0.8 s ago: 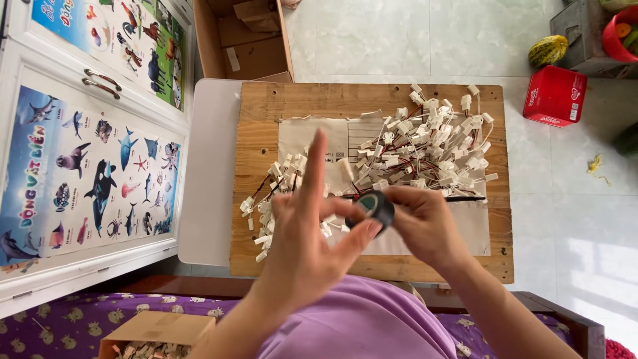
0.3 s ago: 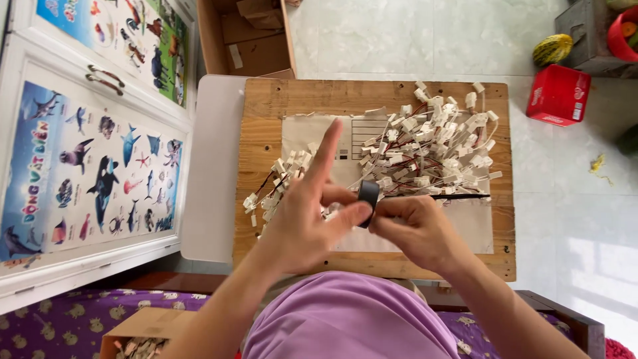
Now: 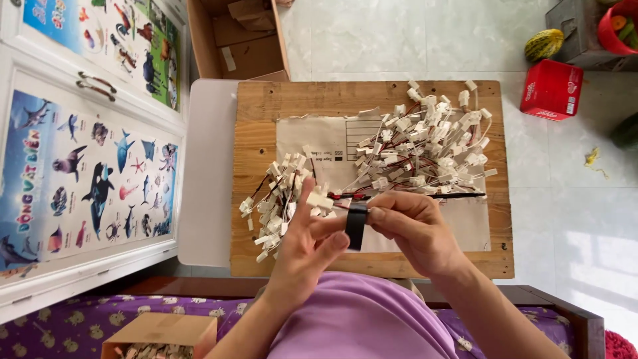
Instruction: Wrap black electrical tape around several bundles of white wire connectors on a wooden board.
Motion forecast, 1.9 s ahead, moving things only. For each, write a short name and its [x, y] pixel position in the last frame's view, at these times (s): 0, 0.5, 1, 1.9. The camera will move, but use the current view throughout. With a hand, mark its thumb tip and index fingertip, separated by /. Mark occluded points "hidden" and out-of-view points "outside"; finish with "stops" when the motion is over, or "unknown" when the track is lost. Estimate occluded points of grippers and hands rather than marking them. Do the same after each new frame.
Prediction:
black electrical tape roll: [356, 226] [341, 236] [329, 254] [284, 195]
wire bundle with white connectors: [335, 205] [344, 215] [340, 220] [308, 229]
left hand: [348, 241]/[313, 178] [355, 232]/[353, 214] [329, 229]/[338, 229] [314, 196]/[292, 180]
right hand: [384, 213]/[374, 213] [358, 225]/[353, 213] [360, 230]/[353, 220] [329, 218]/[325, 220]

